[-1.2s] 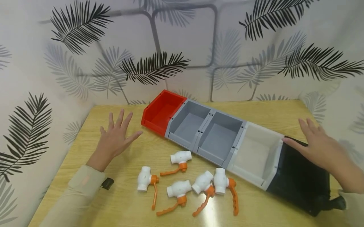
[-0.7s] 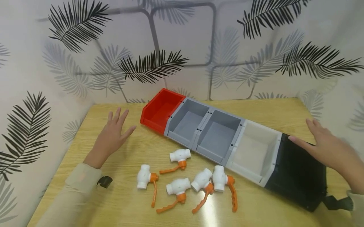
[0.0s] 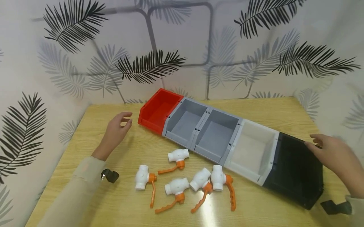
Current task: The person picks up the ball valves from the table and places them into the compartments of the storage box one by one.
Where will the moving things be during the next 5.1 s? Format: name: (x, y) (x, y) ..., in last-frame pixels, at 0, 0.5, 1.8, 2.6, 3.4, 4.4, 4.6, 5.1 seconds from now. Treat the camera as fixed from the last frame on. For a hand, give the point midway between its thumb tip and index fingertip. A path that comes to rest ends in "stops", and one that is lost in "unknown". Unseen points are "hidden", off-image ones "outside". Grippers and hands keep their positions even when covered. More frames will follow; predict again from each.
multicolored five-compartment storage box: (217, 136) (217, 136) (215, 135) (204, 131) (194, 129) (194, 124) (193, 121) (194, 118)
left hand: (137, 117) (144, 115) (146, 110) (133, 115) (121, 123) (119, 129) (119, 127) (121, 125)
right hand: (298, 138) (306, 143) (307, 147) (289, 132) (271, 120) (263, 105) (263, 103) (261, 101)

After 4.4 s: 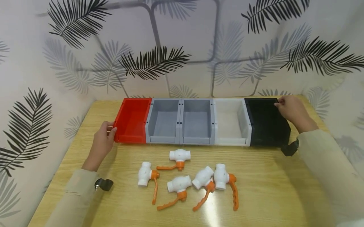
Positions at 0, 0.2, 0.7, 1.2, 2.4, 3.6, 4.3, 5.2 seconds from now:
multicolored five-compartment storage box: (197, 122) (197, 119) (198, 116) (198, 113) stops
left hand: (122, 126) (123, 124) (124, 122) (126, 119) (128, 118) (129, 97) stops
right hand: (270, 103) (269, 101) (268, 99) (268, 99) (268, 93) (246, 164) (236, 187) (235, 182)

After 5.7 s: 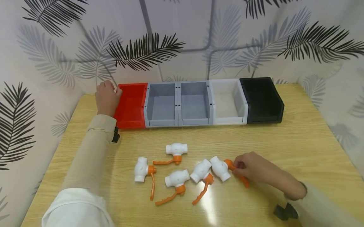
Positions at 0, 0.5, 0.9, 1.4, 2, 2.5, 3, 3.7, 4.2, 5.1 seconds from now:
white ball valve with orange handle: (225, 167) (224, 167) (226, 162) (236, 154) (255, 142) (265, 127) (267, 112) (259, 97) (255, 97) (255, 99)
right hand: (230, 167) (231, 166) (234, 162) (243, 156) (259, 146) (267, 134) (269, 120) (261, 105) (255, 104) (254, 106)

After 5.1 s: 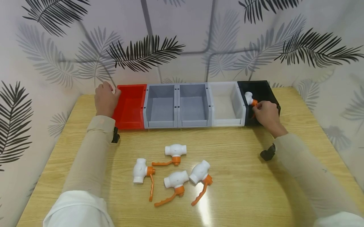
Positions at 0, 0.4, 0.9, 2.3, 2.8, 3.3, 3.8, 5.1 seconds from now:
right hand: (251, 108) (251, 109) (250, 110) (254, 112) (244, 136) (226, 160) (214, 176) (211, 185)

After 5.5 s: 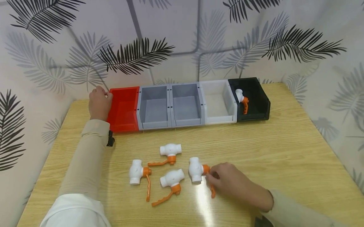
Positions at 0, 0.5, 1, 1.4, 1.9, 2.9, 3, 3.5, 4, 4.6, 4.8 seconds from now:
white ball valve with orange handle: (200, 170) (201, 166) (201, 165) (202, 160) (212, 143) (221, 113) (220, 112) (219, 102) (215, 96) stops
right hand: (208, 174) (209, 166) (207, 165) (209, 162) (218, 148) (224, 121) (223, 119) (221, 110) (219, 106) (216, 103) (215, 104)

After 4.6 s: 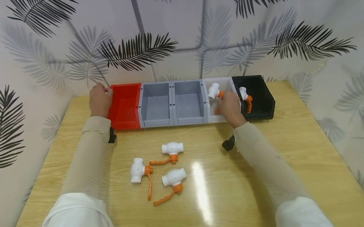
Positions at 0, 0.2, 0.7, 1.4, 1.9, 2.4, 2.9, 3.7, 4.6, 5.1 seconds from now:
right hand: (219, 102) (218, 102) (217, 104) (217, 104) (218, 104) (216, 105) (217, 108) (201, 163) (178, 190) (184, 187)

